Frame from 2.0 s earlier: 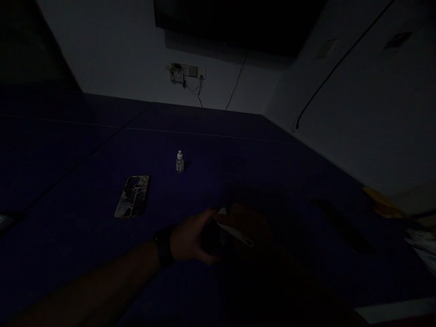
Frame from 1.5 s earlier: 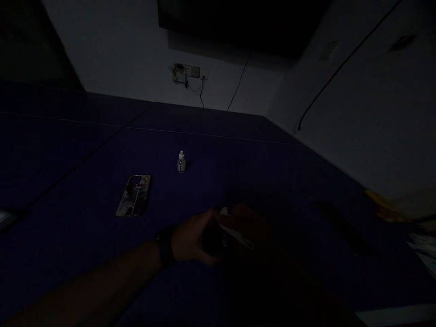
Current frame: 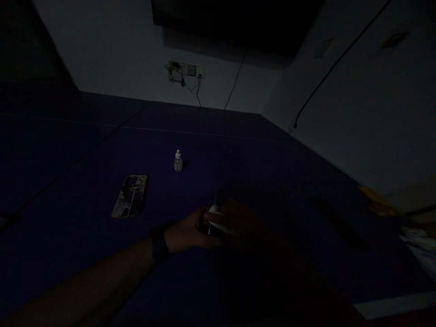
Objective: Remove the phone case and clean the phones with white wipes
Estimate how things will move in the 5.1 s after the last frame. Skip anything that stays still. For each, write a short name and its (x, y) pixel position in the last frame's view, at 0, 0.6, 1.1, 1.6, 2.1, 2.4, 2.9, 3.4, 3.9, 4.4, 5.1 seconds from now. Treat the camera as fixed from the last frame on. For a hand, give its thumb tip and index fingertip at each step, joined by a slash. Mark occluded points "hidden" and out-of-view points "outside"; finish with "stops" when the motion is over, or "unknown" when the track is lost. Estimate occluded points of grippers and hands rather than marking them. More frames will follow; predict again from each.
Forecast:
blue-gray smartphone: (212, 218) (212, 219) (214, 217) (212, 217) (211, 216) (210, 217) (212, 216) (213, 216) (204, 213) (208, 217) (205, 210)
white wipe: (219, 220) (219, 205) (223, 196) (222, 196) (219, 193) (217, 195) (219, 194) (222, 194) (216, 204) (216, 201) (212, 227)
left hand: (225, 249)/(227, 224) (225, 249)/(226, 224) (224, 253)/(228, 228) (224, 252)/(225, 223) (224, 245)/(225, 221) (226, 242)/(225, 221) (223, 248)/(224, 217) (222, 251)/(221, 218) (214, 229)/(217, 213) (214, 221)/(220, 214) (209, 201)/(213, 219)
right hand: (220, 232)/(205, 216) (222, 217)/(207, 202) (228, 203)/(216, 193) (226, 201)/(214, 193) (226, 208)/(210, 200) (227, 210)/(211, 202) (226, 199)/(213, 190) (227, 201)/(214, 191) (221, 221)/(208, 217) (221, 215)/(206, 209) (220, 246)/(207, 243)

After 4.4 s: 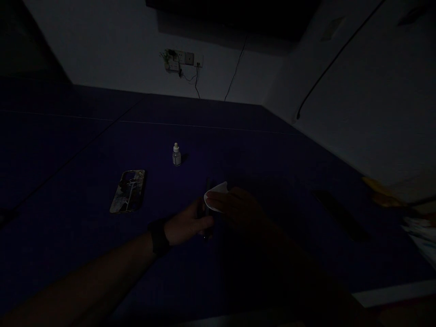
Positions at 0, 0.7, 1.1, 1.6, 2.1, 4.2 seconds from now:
blue-gray smartphone: (207, 211) (204, 203) (204, 201) (205, 207) (206, 214) (206, 220)
white wipe: (215, 194) (211, 220) (209, 218) (210, 214) (211, 199) (210, 202)
left hand: (213, 214)/(220, 207) (208, 195)/(212, 213) (204, 192)/(211, 212) unknown
right hand: (221, 209)/(205, 203) (220, 240)/(206, 236) (220, 239)/(203, 236) (221, 236)/(204, 231) (220, 217)/(203, 209) (216, 223)/(199, 217)

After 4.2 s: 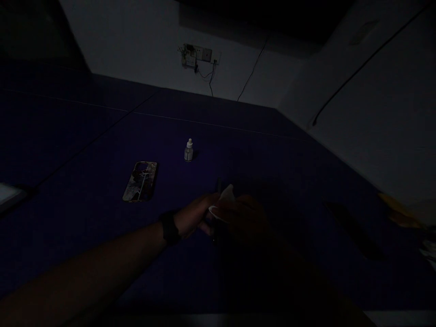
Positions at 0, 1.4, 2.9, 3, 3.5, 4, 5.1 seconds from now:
blue-gray smartphone: (217, 218) (225, 218) (224, 212) (225, 213) (224, 222) (224, 217) (215, 220)
white wipe: (223, 201) (242, 207) (238, 203) (239, 203) (239, 197) (240, 197) (234, 188)
left hand: (221, 195)/(225, 212) (217, 191)/(230, 220) (229, 238)/(231, 205) (229, 237)/(232, 203) (223, 226)/(235, 218) (223, 222)/(232, 209) (203, 252)/(210, 188)
right hand: (228, 222)/(212, 214) (231, 236)/(239, 207) (225, 228)/(230, 188) (225, 231)/(230, 189) (243, 196)/(233, 181) (232, 187)/(227, 189) (234, 178)/(231, 183)

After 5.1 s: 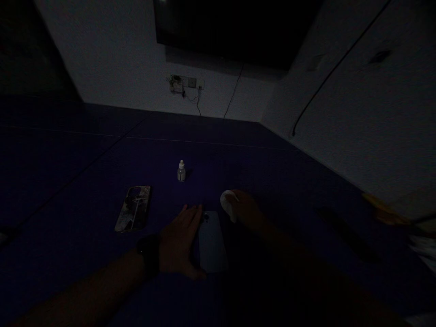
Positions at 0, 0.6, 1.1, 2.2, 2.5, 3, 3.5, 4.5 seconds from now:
white wipe: (228, 204) (217, 212) (218, 211) (218, 215) (220, 215) (218, 214) (216, 216) (221, 213)
right hand: (227, 194)/(225, 199) (221, 227)/(210, 213) (224, 222)/(210, 211) (224, 225)/(210, 213) (224, 228)/(210, 217) (222, 224)/(210, 216) (222, 230)/(209, 222) (224, 226)/(213, 219)

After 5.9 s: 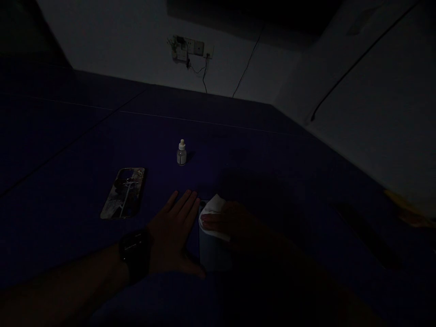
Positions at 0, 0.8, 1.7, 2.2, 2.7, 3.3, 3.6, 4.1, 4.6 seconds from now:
white wipe: (213, 217) (216, 217) (232, 220) (232, 226) (231, 228) (233, 229) (218, 230) (220, 242) (231, 243)
right hand: (221, 241)/(203, 229) (223, 240)/(205, 228) (238, 241)/(220, 230) (240, 250)/(219, 235) (240, 255)/(218, 241) (241, 256)/(220, 241) (230, 255)/(208, 243) (226, 281)/(212, 260) (236, 286)/(222, 264)

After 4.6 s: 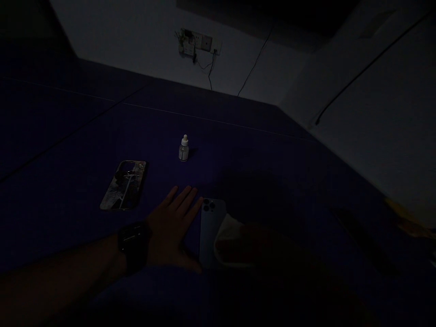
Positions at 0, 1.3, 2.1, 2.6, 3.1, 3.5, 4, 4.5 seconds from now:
white wipe: (229, 241) (231, 248) (216, 257) (217, 245) (242, 230) (230, 212) (224, 214) (223, 215)
left hand: (200, 270)/(204, 202) (202, 271)/(204, 202) (204, 271)/(203, 202) (203, 272)/(203, 202) (202, 273)/(208, 212) (200, 277)/(213, 224) (201, 279)/(214, 228) (200, 275)/(215, 232)
right hand: (233, 283)/(219, 261) (239, 288)/(224, 267) (225, 286)/(212, 267) (226, 273)/(214, 234) (242, 237)/(231, 224) (231, 229)/(223, 208) (226, 218)/(216, 214) (223, 220)/(215, 217)

